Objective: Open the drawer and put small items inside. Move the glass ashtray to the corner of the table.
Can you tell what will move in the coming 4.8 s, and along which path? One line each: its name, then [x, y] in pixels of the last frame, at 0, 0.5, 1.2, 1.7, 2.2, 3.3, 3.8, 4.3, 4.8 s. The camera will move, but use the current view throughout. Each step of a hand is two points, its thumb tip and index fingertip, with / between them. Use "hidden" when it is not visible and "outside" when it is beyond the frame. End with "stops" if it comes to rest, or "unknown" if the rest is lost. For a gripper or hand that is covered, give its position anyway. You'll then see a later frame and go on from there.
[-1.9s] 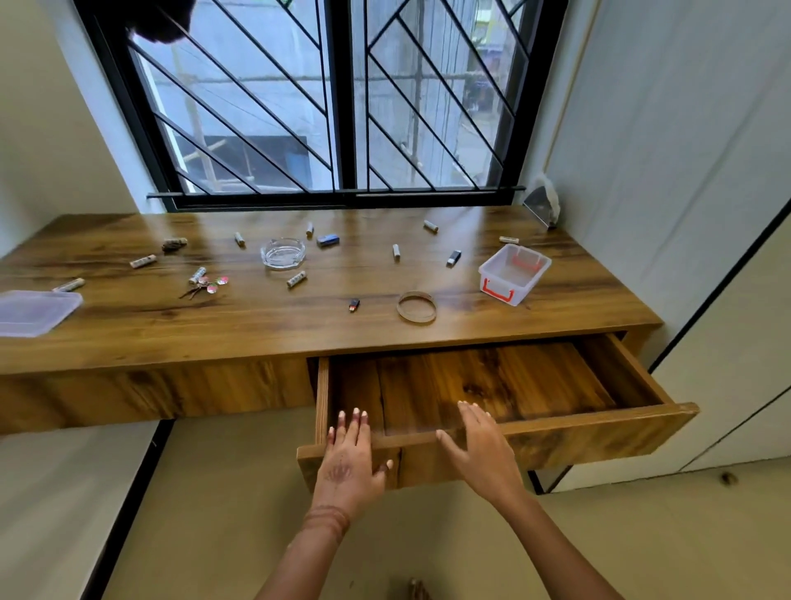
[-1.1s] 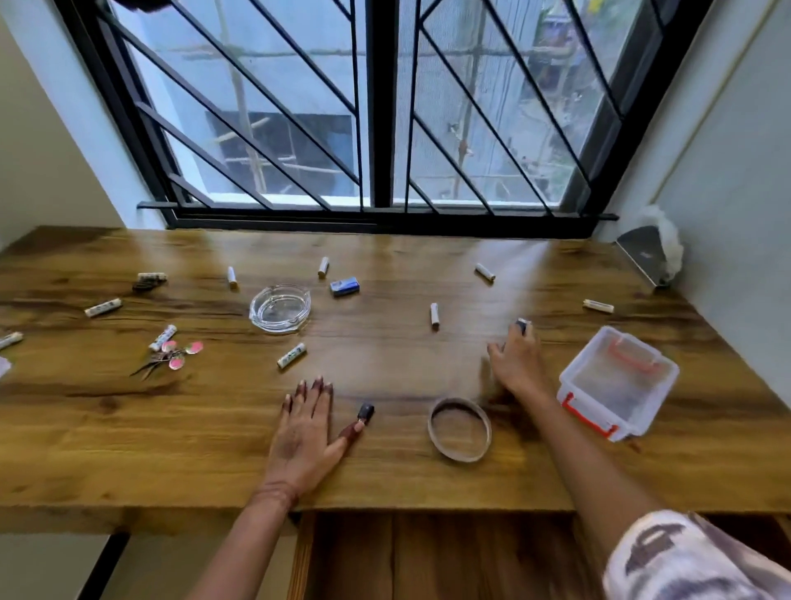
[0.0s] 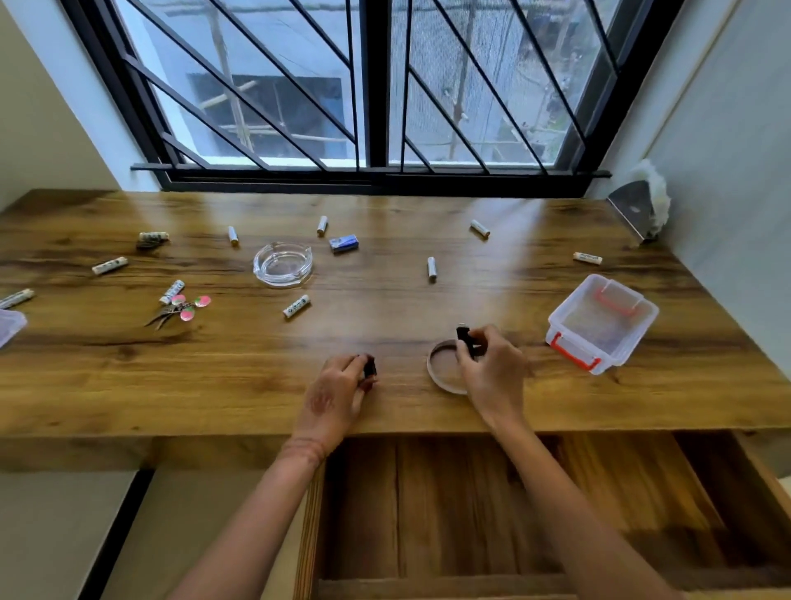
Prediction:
wooden drawer: [531, 520] [531, 520] [531, 520] [531, 520] [546, 532] [528, 459] [534, 454] [531, 464] hidden
short black USB drive: [370, 367] [378, 505] [374, 515] [372, 522] [372, 522] hidden hidden hidden hidden
long black USB drive: [468, 340] [410, 493] [408, 489] [406, 522] [406, 522] hidden hidden hidden hidden
left hand: [373, 377]/[369, 349] [382, 506]/[381, 483] [369, 490]/[376, 484] [395, 591]/[360, 501] outside/[349, 537] [370, 478]/[364, 410] [362, 453]/[366, 408] [378, 448]/[349, 395] [299, 295]/[257, 269]
right hand: [460, 341]/[468, 334] [403, 496]/[412, 485] [408, 492]/[417, 476] [439, 555]/[460, 512] outside/[476, 532] [450, 459]/[456, 411] [456, 428]/[456, 408] [418, 434]/[447, 406] [332, 297]/[347, 273]

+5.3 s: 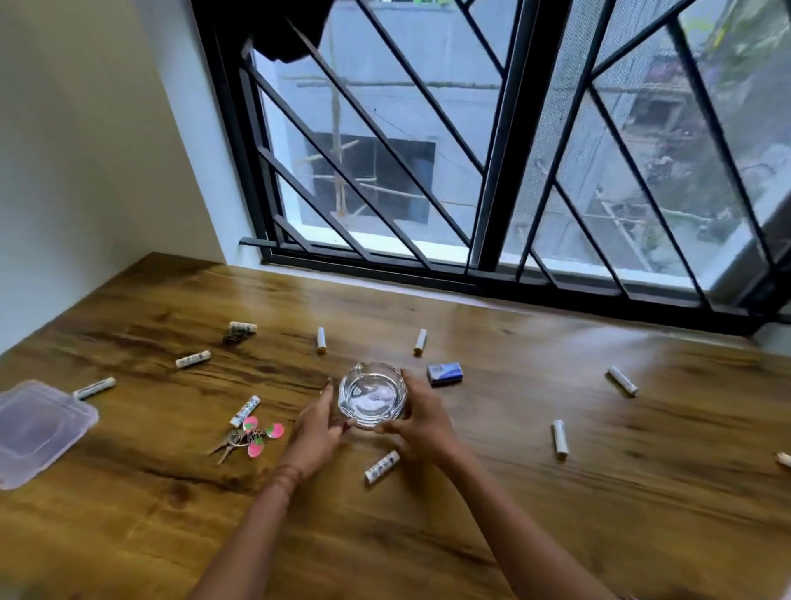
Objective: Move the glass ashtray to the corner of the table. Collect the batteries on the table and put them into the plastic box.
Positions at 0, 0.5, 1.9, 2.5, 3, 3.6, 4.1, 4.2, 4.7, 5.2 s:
glass ashtray: [372, 395] [383, 384] [787, 387] outside stops
clear plastic box with red clips: outside outside outside outside outside outside [703, 534] [640, 526] [520, 484] [521, 494]
left hand: [351, 418]/[331, 376] [371, 419]/[354, 369] outside/[774, 372] outside/[788, 383] outside/[775, 412] outside [681, 551]/[678, 538] [620, 527]/[607, 501] [467, 482]/[445, 439] [460, 462]/[444, 438]
right hand: [377, 430]/[388, 375] [392, 422]/[408, 362] outside outside outside outside outside/[786, 537] [726, 541]/[707, 502] [563, 454]/[524, 426] [529, 428]/[522, 413]

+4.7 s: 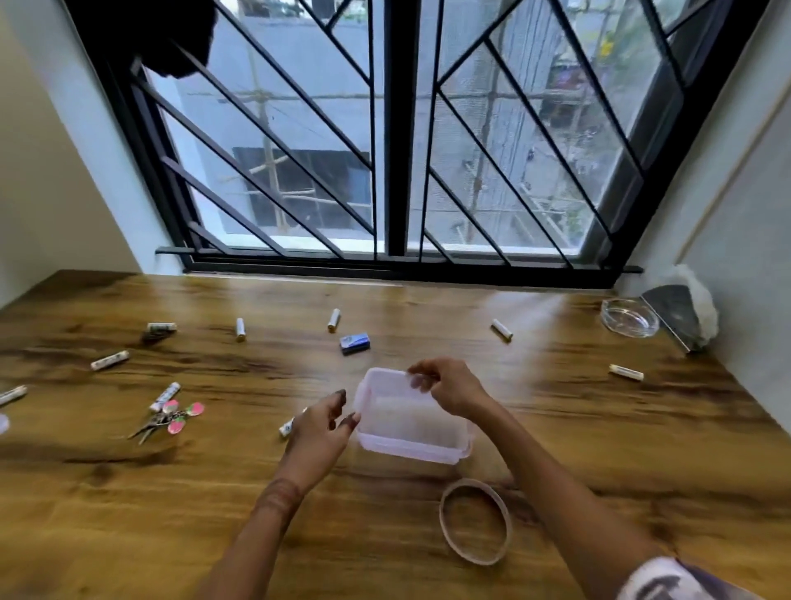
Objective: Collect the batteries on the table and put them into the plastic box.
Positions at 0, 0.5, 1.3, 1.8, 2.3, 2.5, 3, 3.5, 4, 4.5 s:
white battery: hidden hidden hidden hidden [457, 335] [413, 373] [379, 426] [402, 418] [390, 424] [379, 429]
white battery: [502, 329] [502, 329] [494, 324] [491, 329] [460, 330] [421, 366] [387, 421] [405, 419] [390, 421] [390, 421]
white battery: [289, 427] [289, 427] [289, 427] [289, 427] [298, 420] [301, 417] [330, 409] [396, 417] hidden hidden
white battery: [627, 372] [627, 372] [627, 372] [627, 372] [627, 372] [627, 372] [627, 372] [627, 372] [627, 372] [560, 384]
left hand: [358, 413]/[342, 386] [355, 402]/[344, 388] [357, 399]/[344, 388] [359, 401]/[343, 395] [338, 399]/[332, 398] [312, 413]/[296, 401] [333, 403]/[331, 409] [397, 407]/[399, 407] [390, 393]/[390, 371] [367, 394]/[384, 369]
right hand: [438, 383]/[409, 368] [414, 369]/[412, 361] [486, 332]/[494, 330] [503, 326]/[499, 324] [454, 335]/[458, 318] [410, 375]/[408, 358] [375, 424]/[384, 407] [409, 421]/[402, 408] [456, 368]/[447, 357] [613, 383]/[622, 356]

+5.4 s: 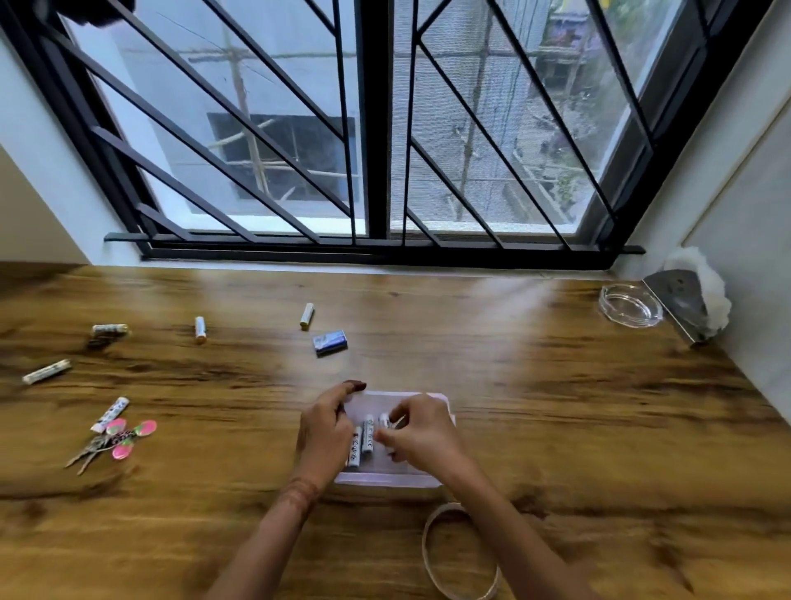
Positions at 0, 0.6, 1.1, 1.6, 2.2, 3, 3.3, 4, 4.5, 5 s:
white battery: [386, 428] [376, 443] stops
white battery: [307, 315] [307, 315] [303, 307] [299, 306] [327, 346] [398, 442] [392, 444] stops
white battery: [200, 329] [200, 329] [200, 329] [202, 331] [308, 359] [387, 445] [377, 445] stops
white battery: [109, 414] [109, 414] [109, 414] [109, 414] [109, 414] [109, 414] [109, 414] [103, 416] [99, 417] [111, 377]
left hand: [336, 409]/[359, 377] [299, 395]/[299, 378] [208, 344]/[191, 345] [209, 326]/[195, 336] [310, 353]/[312, 359] [382, 429]/[383, 422] [365, 408]/[362, 401] [128, 384]/[138, 391] [8, 398]/[15, 400] [48, 371]/[42, 361]
right hand: [375, 428]/[385, 427] [353, 374]/[356, 375] [290, 305]/[305, 302] [297, 311]/[302, 311] [335, 345]/[322, 341] [404, 435]/[402, 415] [392, 412]/[388, 388] [159, 387]/[160, 373] [111, 401]/[86, 411] [107, 386]/[106, 375]

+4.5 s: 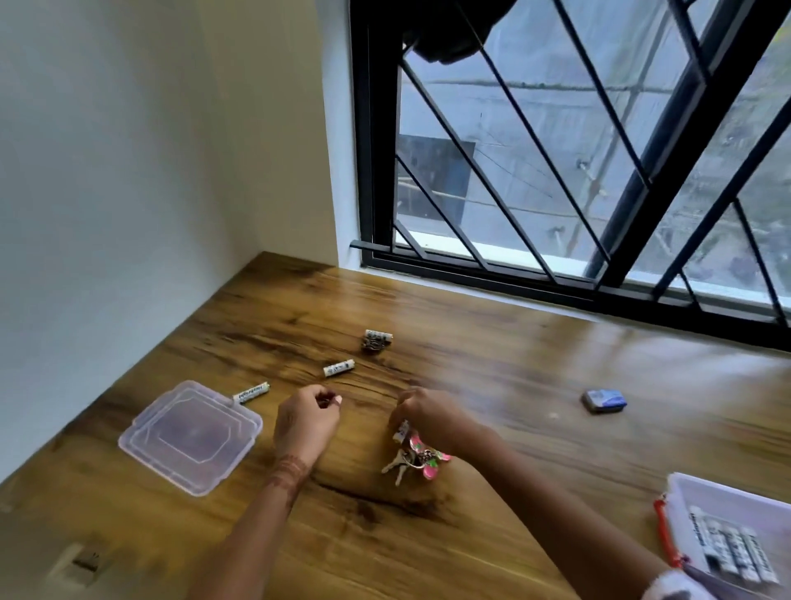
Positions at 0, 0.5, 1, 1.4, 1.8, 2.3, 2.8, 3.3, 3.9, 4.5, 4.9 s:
white battery: [403, 429] [411, 392] [461, 389] [613, 427] [761, 521] [772, 545] hidden hidden hidden hidden hidden
white battery: [339, 367] [343, 365] [444, 385] [597, 426] [750, 522] [768, 544] hidden hidden hidden hidden hidden
white battery: [378, 335] [378, 335] [378, 335] [378, 335] [378, 335] [378, 335] [378, 335] [378, 335] [378, 336] [416, 357] [484, 401]
white battery: [251, 392] [251, 392] [251, 392] [251, 392] [251, 392] [251, 392] [251, 392] [251, 392] [263, 388] [321, 381] [471, 412]
left hand: [337, 393]/[334, 394] [343, 368]/[333, 356] [445, 391]/[445, 387] [586, 443]/[583, 427] [686, 492]/[655, 447] [683, 492]/[662, 467] [607, 460]/[585, 443] [391, 398]/[383, 396] [266, 384]/[262, 370] [326, 375]/[324, 375] [474, 398]/[469, 396]
right hand: [412, 416]/[385, 419] [406, 400]/[401, 387] [455, 395]/[453, 382] [595, 437]/[596, 422] [748, 543]/[753, 524] [784, 534]/[790, 548] [688, 442]/[689, 448] [430, 353]/[427, 352] [388, 340]/[382, 333] [415, 366]/[408, 354] [479, 412]/[477, 400]

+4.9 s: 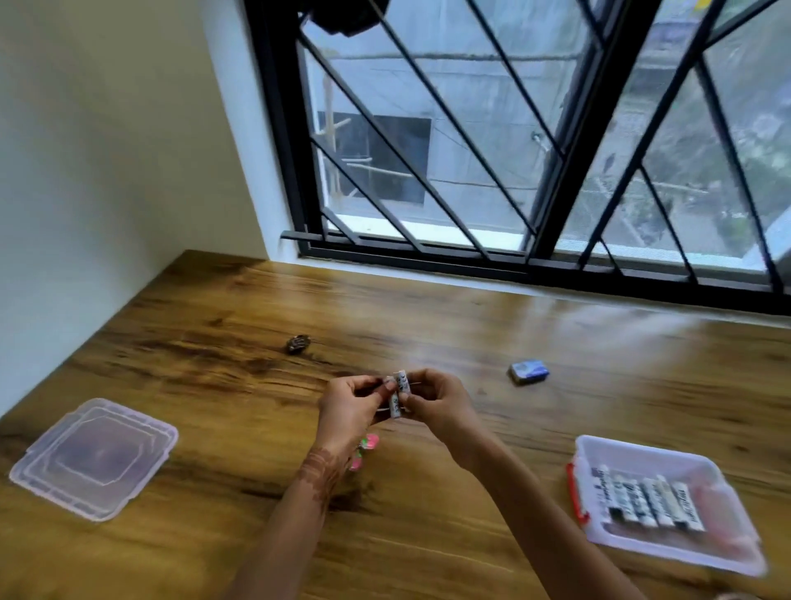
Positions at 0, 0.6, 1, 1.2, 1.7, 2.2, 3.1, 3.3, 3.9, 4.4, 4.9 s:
clear plastic lid: [94, 458] [94, 458] [94, 458] [94, 458] [94, 458] [94, 458] [94, 458] [94, 458] [125, 449] [246, 383] [466, 384]
white battery: [403, 387] [632, 474] [619, 508] [630, 507] hidden hidden hidden hidden hidden hidden hidden
white battery: [393, 398] [623, 480] [612, 516] [626, 512] hidden hidden hidden hidden hidden hidden hidden
left hand: [392, 386]/[390, 383] [589, 460]/[567, 433] [593, 469]/[570, 446] [594, 468]/[569, 444] [592, 468]/[567, 442] [591, 469]/[566, 446] [297, 455]/[289, 457] [204, 461]/[203, 463] [81, 479]/[88, 477] [138, 405]/[135, 390] [415, 387]/[403, 377]
right hand: [398, 398]/[393, 387] [638, 499]/[615, 462] [636, 518]/[603, 487] [644, 525]/[618, 494] [673, 522]/[647, 505] [660, 472]/[656, 454] [322, 438]/[316, 434] [215, 451]/[210, 439] [150, 480]/[137, 470] [302, 378]/[289, 381] [551, 376]/[545, 372]

